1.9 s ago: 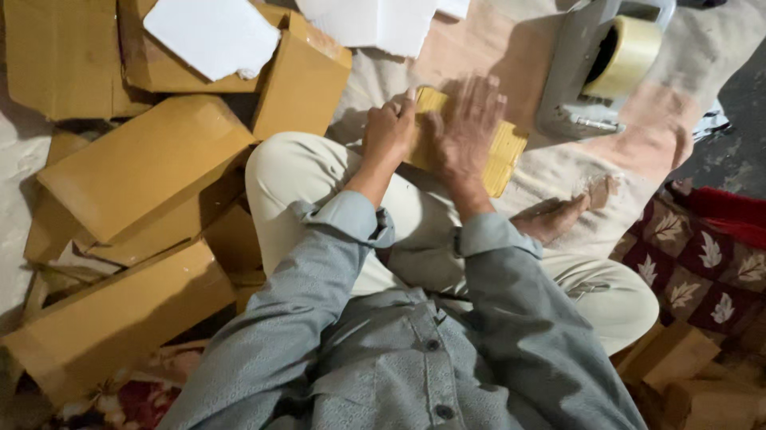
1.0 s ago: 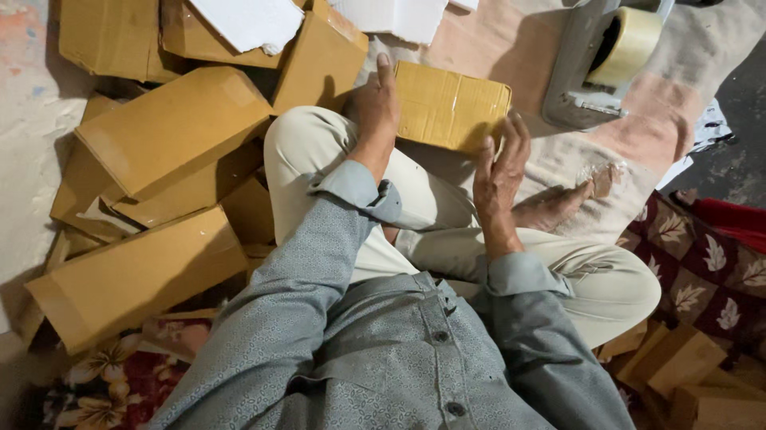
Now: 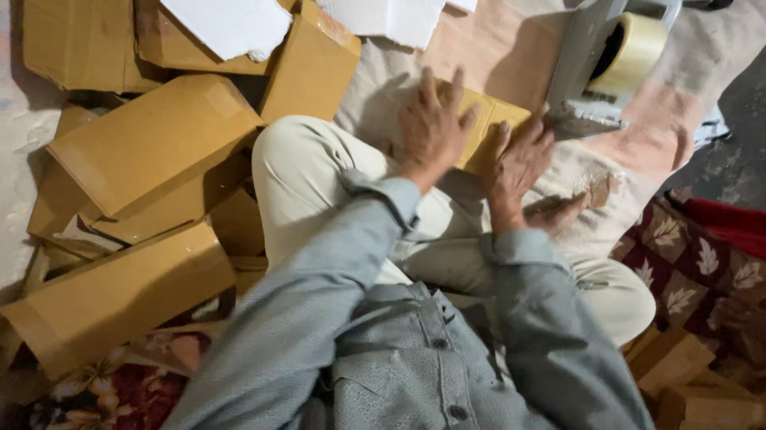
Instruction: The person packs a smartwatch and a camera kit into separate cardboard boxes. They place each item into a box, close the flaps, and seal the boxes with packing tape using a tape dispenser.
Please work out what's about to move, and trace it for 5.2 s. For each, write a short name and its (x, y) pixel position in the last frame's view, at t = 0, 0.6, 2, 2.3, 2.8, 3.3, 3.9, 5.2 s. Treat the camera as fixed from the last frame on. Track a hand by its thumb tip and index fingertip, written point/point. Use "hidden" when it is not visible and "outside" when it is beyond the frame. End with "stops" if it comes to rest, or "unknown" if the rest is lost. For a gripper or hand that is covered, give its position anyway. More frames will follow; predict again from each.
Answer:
small taped cardboard box: (476, 129) (458, 115) (467, 111) (485, 106) (484, 184) hidden hidden hidden
left hand: (471, 110)/(452, 72) (466, 79)/(455, 66) (417, 121)/(442, 70) (437, 122)/(428, 67) (444, 148)/(449, 116) (447, 185)/(459, 168) (443, 178)/(453, 167) (494, 106)/(479, 111)
right hand: (494, 122)/(541, 104) (471, 83)/(481, 83) (480, 159)/(508, 113) (514, 160)/(541, 117) (526, 226)/(529, 191) (599, 359)/(596, 334) (640, 372)/(637, 361) outside

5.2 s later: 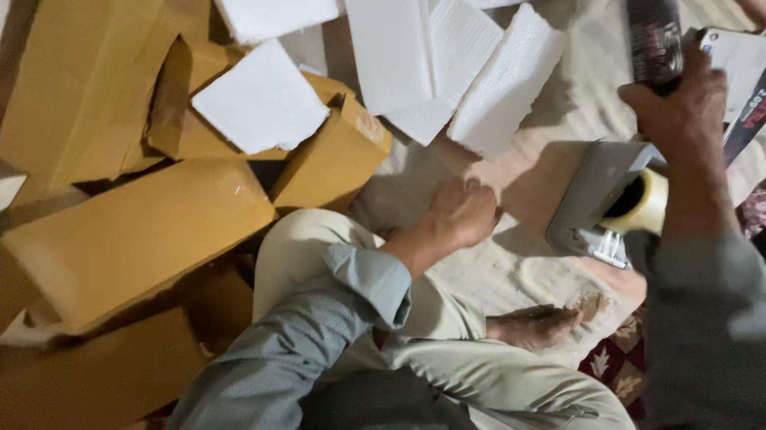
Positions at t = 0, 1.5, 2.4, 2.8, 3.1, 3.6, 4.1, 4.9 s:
black ULTRA smartwatch box lid: (655, 42) (458, 177) (433, 154) (445, 158) (458, 151) stops
white smartwatch box tray: hidden (474, 206) (509, 187) (502, 206) (436, 209) (432, 217) (442, 219) (462, 219)
smartwatch body: hidden (491, 170) hidden hidden (516, 168) (523, 180) (526, 226) (566, 224)
white charging cable: hidden (444, 214) hidden hidden (526, 213) stops
long black ribbed watch strap: hidden (487, 229) hidden hidden (527, 223) stops
short black buckle watch strap: hidden (464, 243) hidden hidden (489, 209) stops
left hand: (497, 210)/(479, 208) (442, 173)/(434, 166) (439, 193)/(442, 108) (467, 163)/(449, 123) (456, 148)/(444, 135) (452, 166)/(445, 148) (468, 174)/(459, 156) (482, 167)/(473, 157)
right hand: (628, 101)/(683, 55) (494, 220)/(496, 211) (488, 233)/(555, 196) (519, 244)/(492, 219) (469, 225)/(454, 225) (506, 181)/(515, 161) (586, 233)/(523, 203) (643, 243)/(560, 206)

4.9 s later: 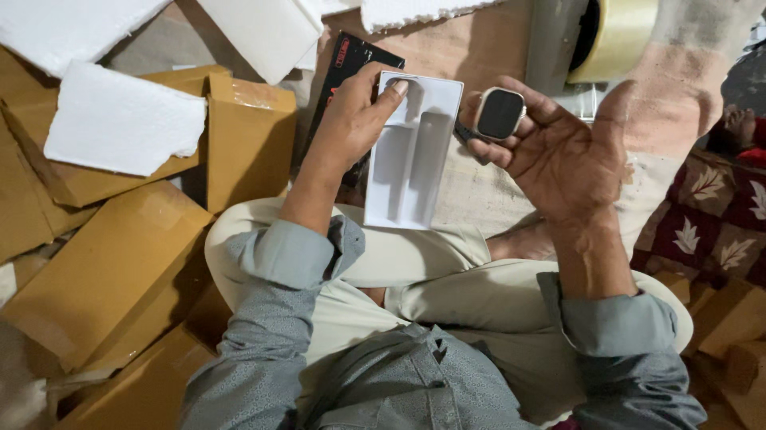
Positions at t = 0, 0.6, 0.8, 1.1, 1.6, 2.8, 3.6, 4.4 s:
white smartwatch box tray: (412, 152) (412, 149) (411, 151) (411, 152) (413, 150) (411, 155) (431, 204) (435, 190)
smartwatch body: (499, 113) (530, 138) (551, 150) (558, 161) (558, 158) (490, 140) (452, 139) (441, 131)
left hand: (404, 85)/(397, 77) (407, 82)/(401, 89) (406, 84)/(400, 90) (408, 84)/(405, 87) (410, 84)/(405, 85) (411, 88)/(407, 89) (445, 116)/(453, 121) (443, 99)/(446, 112)
right hand: (629, 91)/(502, 91) (631, 100)/(521, 119) (642, 113)/(513, 115) (645, 109)/(516, 102) (596, 94)/(532, 124) (501, 110)/(489, 127) (455, 150)/(474, 88) (455, 131)/(467, 110)

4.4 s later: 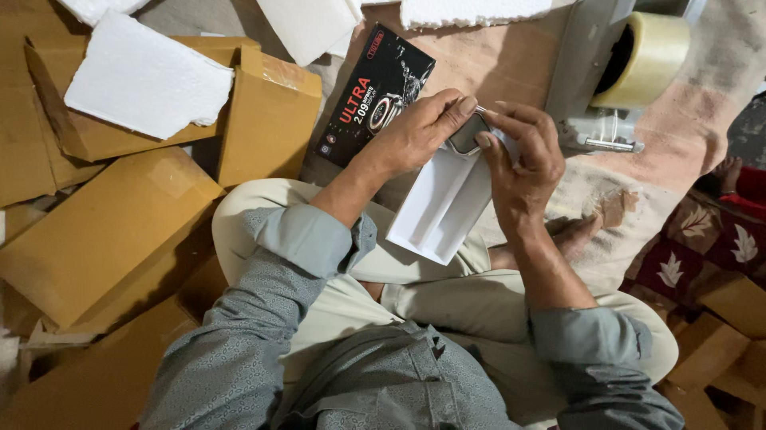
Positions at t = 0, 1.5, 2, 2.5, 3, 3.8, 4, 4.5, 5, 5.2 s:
white smartwatch box tray: (450, 191) (398, 100) (446, 117) (446, 123) (394, 109) (409, 117) (417, 117) (403, 113) (393, 108) (408, 110)
smartwatch body: (468, 133) (361, 45) (429, 69) (429, 75) (357, 63) (385, 71) (395, 69) (378, 63) (367, 62) (382, 67)
white charging cable: hidden (492, 135) (452, 140) (444, 145) (395, 137) (410, 150) (419, 151) (402, 149) (392, 143) (407, 150)
long black ribbed watch strap: (497, 133) (497, 133) (483, 136) (472, 138) (464, 140) (462, 109) (438, 125) (419, 118) (407, 115) (422, 118)
short black buckle watch strap: (464, 132) (464, 132) (464, 132) (464, 132) (464, 132) (464, 132) (464, 132) (464, 132) (468, 131) (462, 116)
left hand: (469, 102)/(465, 116) (381, 48)/(369, 40) (426, 95)/(425, 54) (425, 99)/(424, 55) (362, 78)/(353, 53) (381, 83)/(369, 54) (393, 86)/(383, 63) (376, 78)/(367, 58) (368, 78)/(354, 57) (383, 81)/(364, 56)
right hand: (475, 134)/(490, 115) (502, 151)/(510, 147) (450, 156)/(461, 155) (440, 162)/(452, 158) (474, 166)/(493, 153) (467, 154)/(484, 134) (448, 167)/(459, 140) (485, 140)/(488, 136) (467, 156)/(482, 143) (462, 154)/(475, 143)

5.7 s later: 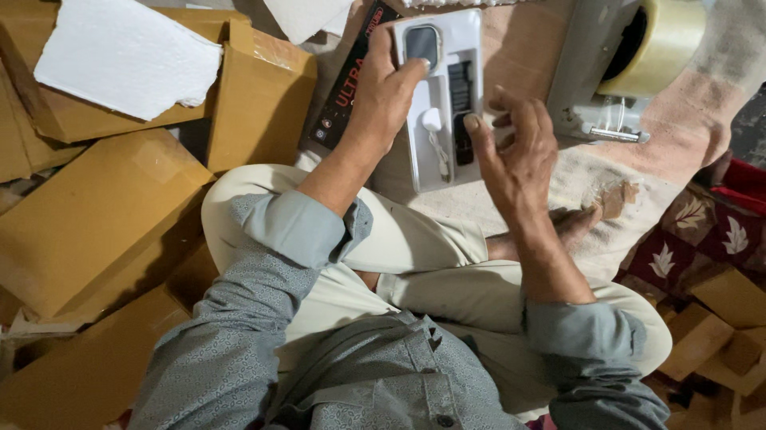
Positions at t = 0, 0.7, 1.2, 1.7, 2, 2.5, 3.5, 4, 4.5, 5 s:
black ULTRA smartwatch box lid: (353, 81) (396, 52) (477, 89) (498, 98) (475, 117) (476, 114) (467, 99) (446, 122) stops
white smartwatch box tray: (440, 100) (539, 75) (517, 97) hidden hidden hidden hidden hidden hidden hidden
smartwatch body: (421, 47) (569, 11) hidden hidden hidden hidden hidden hidden hidden hidden
white charging cable: (436, 140) (499, 103) hidden hidden hidden hidden hidden hidden hidden hidden
long black ribbed watch strap: (460, 88) (557, 82) hidden hidden hidden hidden hidden hidden hidden hidden
short black buckle watch strap: (464, 137) (538, 133) hidden hidden hidden hidden hidden hidden hidden hidden
small open cardboard box: hidden hidden hidden hidden hidden hidden hidden hidden outside (184, 429)
left hand: (425, 66)/(416, 41) (418, 94)/outside (489, 111)/(451, 11) (489, 153)/(501, 27) (463, 70)/outside outside (439, 114)/(427, 74) outside outside (184, 424)/(188, 409)
right hand: (474, 120)/(489, 103) (561, 85)/(557, 89) (509, 104)/(501, 100) (506, 111)/(482, 102) (488, 114)/(483, 109) (486, 117)/(488, 110) (483, 102)/(480, 100) (504, 113)/(506, 100) (509, 137)/(504, 129) (505, 134)/(495, 127)

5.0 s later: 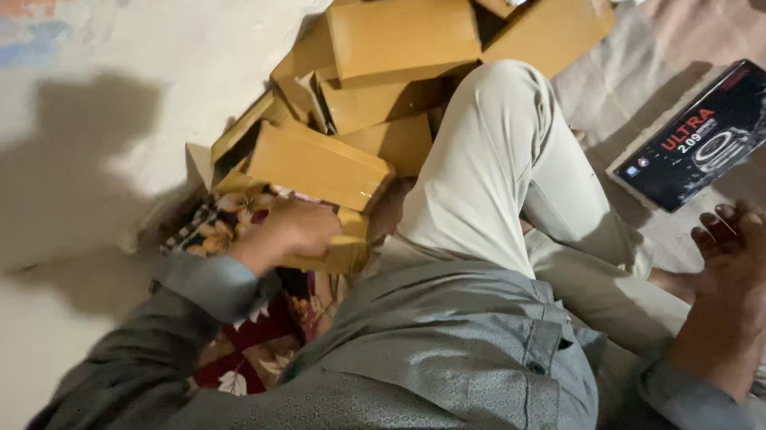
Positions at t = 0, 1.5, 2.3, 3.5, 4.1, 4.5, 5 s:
black ULTRA smartwatch box lid: (697, 137) (697, 137) (697, 137) (764, 157) outside outside outside
white rectangular foam piece: (646, 134) (646, 134) (646, 134) (761, 149) outside outside outside
small open cardboard box: (332, 241) (566, 211) (590, 202) (597, 189) (715, 150) outside outside
long closed cardboard box: (318, 165) (355, 160) stops
left hand: (324, 244)/(328, 240) (505, 253)/(494, 239) (532, 238)/(526, 217) (547, 128)/(560, 105) (672, 85)/(692, 64) outside (699, 150)/(731, 135)
right hand: (752, 225)/(741, 217) (602, 229)/(614, 197) (634, 194)/(659, 146) (697, 188)/(764, 214) outside outside outside

